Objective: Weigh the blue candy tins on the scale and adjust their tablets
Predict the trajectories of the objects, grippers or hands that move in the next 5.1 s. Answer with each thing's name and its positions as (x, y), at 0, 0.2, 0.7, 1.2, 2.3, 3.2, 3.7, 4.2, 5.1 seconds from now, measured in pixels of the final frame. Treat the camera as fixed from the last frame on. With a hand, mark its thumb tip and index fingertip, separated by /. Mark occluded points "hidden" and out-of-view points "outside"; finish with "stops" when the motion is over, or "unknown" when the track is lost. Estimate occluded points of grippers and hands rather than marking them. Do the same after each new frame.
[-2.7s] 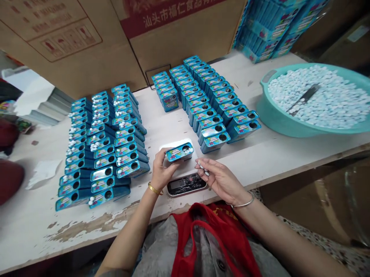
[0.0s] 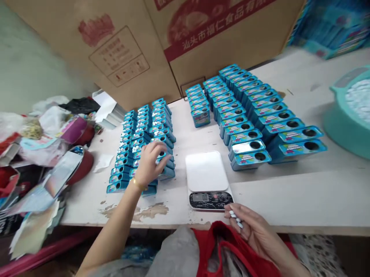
blue candy tin: (166, 172) (163, 172) (206, 167) (206, 168) (208, 169) (198, 171) (200, 172) (200, 171) (204, 165)
handful of white tablets: (236, 219) (230, 225) (242, 239) (248, 228) (218, 186) (221, 185) (224, 185) (223, 187) (238, 207)
left hand: (173, 155)/(171, 151) (165, 179)/(163, 177) (210, 170)/(205, 166) (176, 162)/(174, 157) (205, 176)/(213, 169) (196, 179)/(208, 178) (199, 182)/(209, 180) (198, 180)/(210, 180) (220, 203)/(223, 190)
right hand: (233, 207)/(227, 206) (227, 213)/(222, 212) (237, 226)/(233, 226) (243, 217)/(239, 213) (225, 168)/(219, 168) (217, 170)/(215, 172) (220, 170)/(218, 173) (219, 171)/(218, 174) (238, 194)/(231, 190)

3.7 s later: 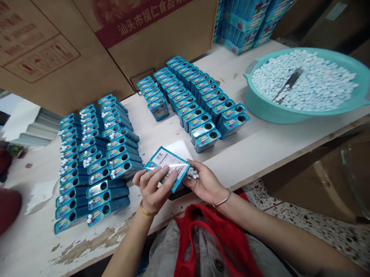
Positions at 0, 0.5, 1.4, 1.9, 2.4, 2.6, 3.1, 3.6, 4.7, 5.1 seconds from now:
blue candy tin: (168, 168) (168, 168) (172, 160) stops
handful of white tablets: (193, 173) (192, 176) (207, 188) (227, 204) (215, 194) (204, 180) (214, 187) (225, 202) (226, 201) (228, 206)
left hand: (169, 179)/(178, 174) (169, 177)/(179, 173) (193, 191)/(192, 179) (227, 216)/(224, 213) (215, 206)/(216, 207) (193, 179)/(195, 178) (207, 187)/(207, 173) (217, 199)/(219, 198) (221, 198)/(220, 193) (222, 202)/(220, 199)
right hand: (186, 161)/(185, 164) (185, 162)/(185, 166) (205, 177)/(199, 176) (217, 193)/(210, 190) (206, 183)/(200, 180) (203, 170)/(198, 168) (207, 173)/(201, 169) (215, 189)/(209, 184) (217, 184)/(209, 182) (218, 192)/(214, 189)

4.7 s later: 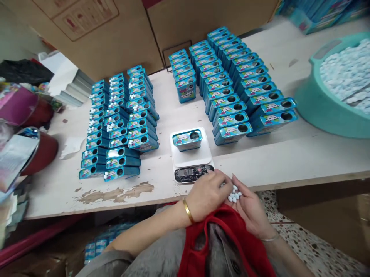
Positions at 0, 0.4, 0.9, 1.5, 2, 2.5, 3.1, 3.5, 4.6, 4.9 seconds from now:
blue candy tin: (187, 140) (187, 140) (187, 140) (187, 140) (187, 140) (187, 140) (187, 140) (185, 94) (188, 92) (188, 92)
blue candy tin: (142, 142) (142, 142) (142, 142) (142, 142) (142, 142) (142, 142) (142, 142) (142, 142) (190, 142) (191, 142)
handful of white tablets: (234, 195) (234, 200) (225, 186) (229, 187) (231, 187) (232, 193) (240, 189) (238, 185) (234, 192) (237, 194)
left hand: (230, 190)/(230, 185) (230, 194)/(228, 191) (200, 150)/(204, 146) (175, 138)/(175, 126) (189, 138)/(191, 126) (235, 210)/(234, 202) (195, 157)/(193, 136) (183, 97)/(185, 87) (189, 145)/(185, 145) (196, 144)/(191, 136)
right hand: (229, 176)/(221, 171) (228, 184)/(224, 180) (222, 173)/(214, 167) (226, 175)/(219, 169) (227, 176)/(220, 168) (222, 179)/(215, 176) (235, 173)/(229, 171) (234, 169)/(225, 170) (230, 178)/(223, 177) (233, 181)/(226, 179)

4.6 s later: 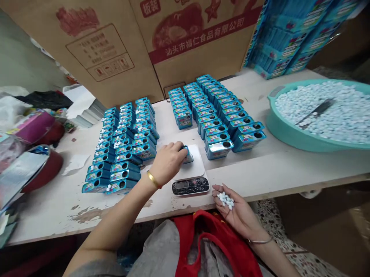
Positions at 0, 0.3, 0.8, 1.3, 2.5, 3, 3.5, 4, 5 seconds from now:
blue candy tin: (186, 155) (187, 155) (185, 156) (185, 156) (186, 151) (186, 121) stops
blue candy tin: (143, 151) (143, 151) (143, 151) (143, 151) (143, 151) (143, 151) (146, 145) (191, 155) (187, 153)
handful of white tablets: (226, 200) (229, 202) (226, 197) (219, 192) (217, 178) (224, 179) (219, 185) (225, 194) (226, 202)
left hand: (185, 158)/(182, 158) (190, 157)/(186, 150) (160, 159)/(158, 154) (174, 158)/(178, 153) (190, 157)/(190, 143) (188, 124)/(187, 115) (150, 153)/(148, 152) (191, 157)/(188, 156) (221, 200)/(223, 197)
right hand: (221, 187)/(216, 187) (224, 190)/(218, 188) (223, 188)/(218, 183) (216, 182)/(210, 178) (215, 167)/(207, 163) (221, 168)/(215, 164) (216, 175)/(209, 169) (222, 182)/(215, 176) (217, 188)/(213, 185)

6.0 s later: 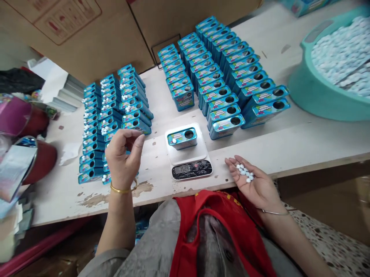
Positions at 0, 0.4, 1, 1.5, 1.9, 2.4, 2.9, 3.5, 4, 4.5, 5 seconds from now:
blue candy tin: (182, 139) (182, 139) (183, 135) (181, 103) (184, 105) stops
blue candy tin: (135, 125) (135, 125) (135, 125) (135, 125) (134, 124) (188, 137) (181, 139) (181, 139) (183, 143) (184, 146) (168, 148)
handful of white tablets: (245, 172) (244, 173) (241, 171) (240, 171) (240, 172) (242, 175) (242, 174) (230, 173) (208, 158) (208, 156) (226, 155)
left hand: (144, 137)/(141, 137) (161, 148)/(161, 142) (187, 139)/(182, 123) (181, 106)/(177, 93) (136, 131)/(135, 130) (189, 140)/(185, 139) (151, 129)/(151, 129) (171, 148)/(162, 131) (179, 151)/(192, 146) (178, 151)/(181, 140) (163, 138)/(163, 122)
right hand: (241, 164)/(238, 156) (240, 163)/(237, 157) (238, 162)/(234, 156) (236, 163)/(232, 156) (236, 164)/(231, 157) (237, 165)/(233, 159) (238, 165)/(234, 159) (226, 164)/(219, 157) (206, 143)/(203, 140) (207, 145)/(206, 140) (225, 146)/(224, 143)

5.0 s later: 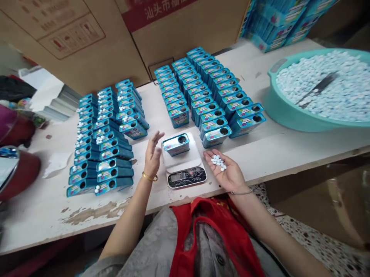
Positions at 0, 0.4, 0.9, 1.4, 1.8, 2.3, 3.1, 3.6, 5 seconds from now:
blue candy tin: (176, 145) (176, 145) (176, 145) (176, 145) (176, 145) (168, 156) (160, 165) stops
blue candy tin: (132, 129) (132, 129) (132, 129) (132, 129) (132, 129) (132, 129) (132, 129) (132, 129) (142, 136)
handful of white tablets: (219, 162) (212, 167) (205, 176) (214, 200) (213, 199) (198, 177) (216, 184) (201, 191) (212, 182)
left hand: (161, 146)/(161, 132) (153, 139)/(160, 135) (141, 165)/(142, 158) (209, 197)/(210, 193) (208, 197)/(209, 195) (166, 157)/(170, 156) (136, 163)/(131, 159) (182, 183)/(183, 177) (145, 139)/(142, 139)
right hand: (217, 154)/(216, 151) (210, 160)/(209, 156) (204, 168)/(200, 163) (206, 184)/(200, 179) (206, 185)/(201, 181) (197, 167)/(192, 165) (216, 175)/(211, 170) (201, 179)/(194, 176) (208, 173)/(205, 170)

